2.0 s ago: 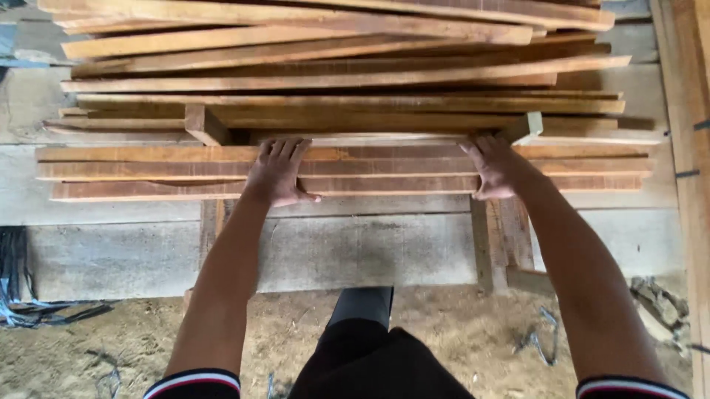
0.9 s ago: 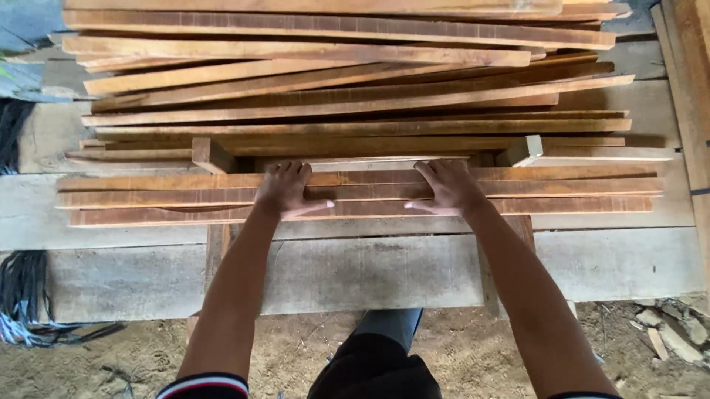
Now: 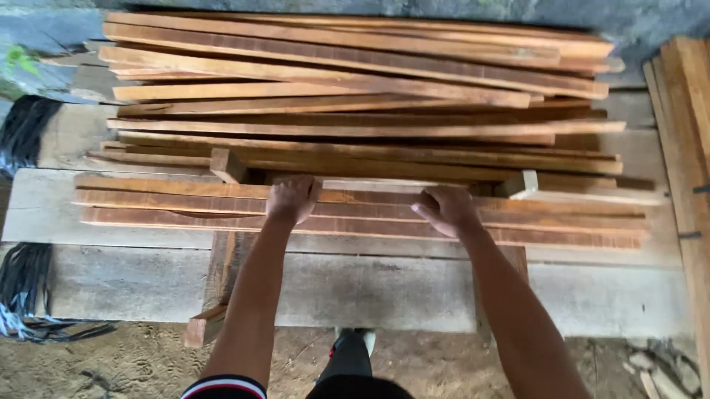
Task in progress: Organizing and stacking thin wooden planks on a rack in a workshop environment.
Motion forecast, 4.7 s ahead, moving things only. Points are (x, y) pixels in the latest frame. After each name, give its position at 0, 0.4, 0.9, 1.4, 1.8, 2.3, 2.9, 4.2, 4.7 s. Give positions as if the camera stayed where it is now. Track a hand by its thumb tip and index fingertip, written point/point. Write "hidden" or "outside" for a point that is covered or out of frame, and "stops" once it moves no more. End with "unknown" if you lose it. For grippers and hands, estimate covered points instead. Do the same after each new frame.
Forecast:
thin light-brown wooden plank: (346, 103) (346, 103) (346, 103) (346, 103) (346, 103) (346, 103) (346, 103) (358, 108) (369, 116)
left hand: (318, 185)/(311, 186) (318, 188)/(310, 189) (317, 188)/(308, 192) (318, 194)/(310, 192) (315, 187)/(314, 175) (314, 183)/(314, 170) (314, 170)/(309, 167) (316, 133)/(310, 119) (299, 124)/(293, 115)
right hand: (417, 210)/(424, 196) (426, 198)/(434, 194) (425, 187)/(442, 180) (426, 192)/(442, 201) (428, 194)/(441, 201) (427, 190)/(437, 199) (434, 178)/(443, 188) (419, 121)/(431, 97) (459, 132)/(458, 116)

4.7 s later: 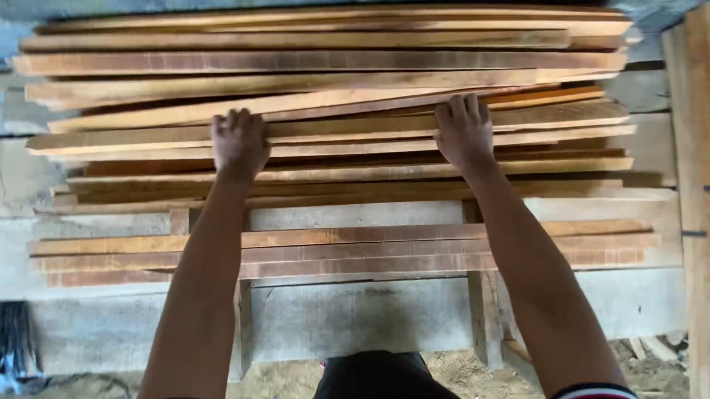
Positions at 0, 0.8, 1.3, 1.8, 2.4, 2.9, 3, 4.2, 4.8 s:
thin light-brown wooden plank: (338, 129) (347, 256) (362, 340) (354, 318) (350, 313) (344, 327) (345, 332) (346, 305) (346, 308)
left hand: (264, 133)/(256, 124) (268, 226)/(238, 200) (273, 294)/(250, 280) (272, 284)/(264, 274) (264, 279)/(259, 268) (265, 286)/(249, 277) (263, 287)/(243, 276) (302, 276)/(292, 233) (307, 282)/(292, 233)
right hand: (447, 132)/(444, 116) (473, 225)/(496, 202) (457, 293)/(472, 278) (450, 278)/(459, 271) (453, 270)/(459, 258) (452, 279)/(460, 268) (453, 285)/(466, 269) (410, 276)/(415, 224) (405, 277)/(419, 242)

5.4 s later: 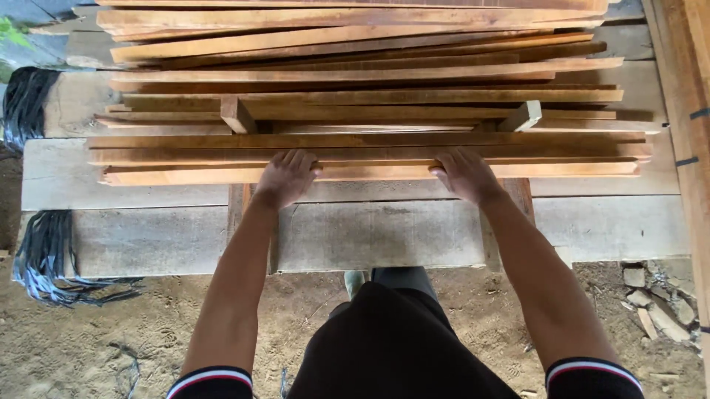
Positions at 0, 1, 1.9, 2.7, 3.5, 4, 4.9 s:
left hand: (320, 174)/(314, 161) (328, 185)/(329, 130) (374, 170)/(357, 131) (358, 181)/(358, 134) (356, 174)/(355, 124) (349, 175)/(352, 129) (357, 175)/(357, 125)
right hand: (434, 172)/(439, 157) (426, 179)/(431, 135) (437, 152)/(445, 130) (448, 187)/(444, 138) (443, 185)/(444, 131) (449, 191)/(451, 125) (438, 189)/(447, 128)

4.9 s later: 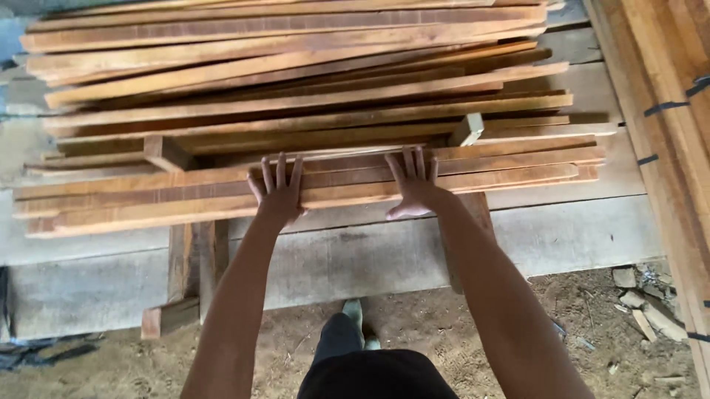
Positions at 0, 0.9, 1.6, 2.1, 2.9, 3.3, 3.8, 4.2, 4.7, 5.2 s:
thin light-brown wooden plank: (331, 195) (334, 202) (339, 207) (348, 204) (350, 210) (357, 211) (350, 200) (357, 202) (353, 211) (346, 211)
left hand: (305, 208)/(299, 158) (384, 207)/(386, 161) (425, 212)/(421, 158) (427, 209)/(427, 158) (456, 213)/(442, 160) (455, 215)/(441, 164) (391, 212)/(380, 153) (377, 213)/(361, 163) (377, 227)/(358, 177) (345, 226)/(336, 171)
right hand: (387, 217)/(389, 154) (402, 210)/(395, 164) (520, 199)/(504, 150) (520, 198)/(506, 153) (484, 205)/(485, 152) (474, 203)/(487, 154) (468, 201)/(483, 153) (470, 204)/(484, 153) (410, 228)/(408, 172) (401, 219)/(391, 166)

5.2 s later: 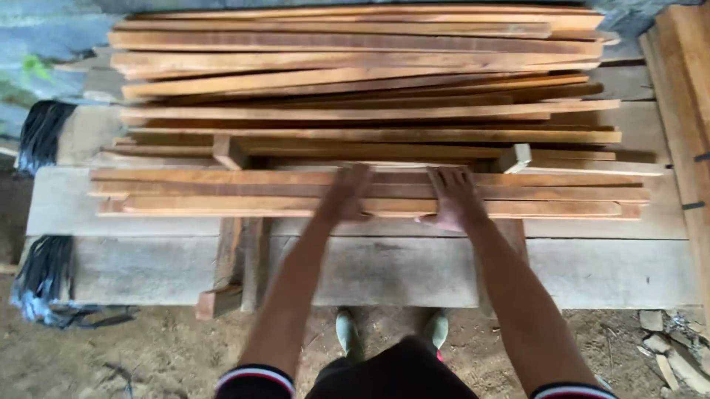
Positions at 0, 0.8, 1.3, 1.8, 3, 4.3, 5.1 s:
thin light-brown wooden plank: (375, 206) (370, 203) (361, 205) (355, 207) (345, 206) (363, 210) (358, 205)
left hand: (372, 220)/(371, 167) (308, 219)/(298, 168) (309, 219)/(297, 170) (309, 218)/(299, 168) (204, 214)/(187, 161) (222, 218)/(218, 168) (220, 214)/(222, 165)
right hand: (426, 220)/(425, 168) (428, 220)/(428, 167) (430, 222)/(431, 169) (430, 221)/(430, 169) (334, 216)/(323, 161) (273, 217)/(268, 164) (276, 218)/(263, 163)

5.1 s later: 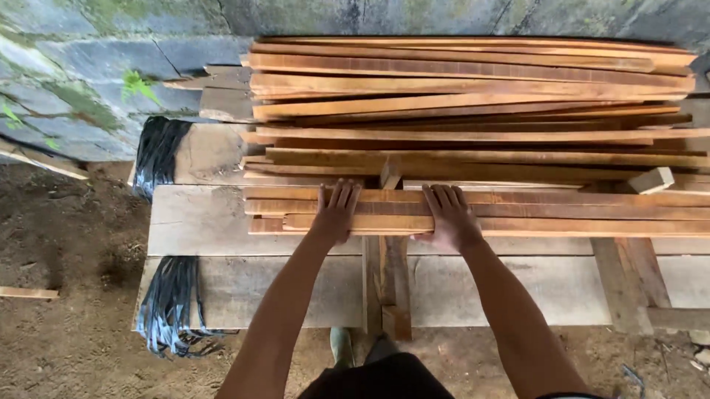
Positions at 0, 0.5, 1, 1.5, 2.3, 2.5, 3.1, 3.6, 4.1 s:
left hand: (345, 235)/(356, 186) (347, 204)/(357, 176) (339, 222)/(358, 176) (344, 226)/(360, 185) (342, 229)/(357, 188) (341, 233)/(356, 188) (345, 224)/(358, 182) (346, 216)/(358, 184) (347, 234)/(358, 187)

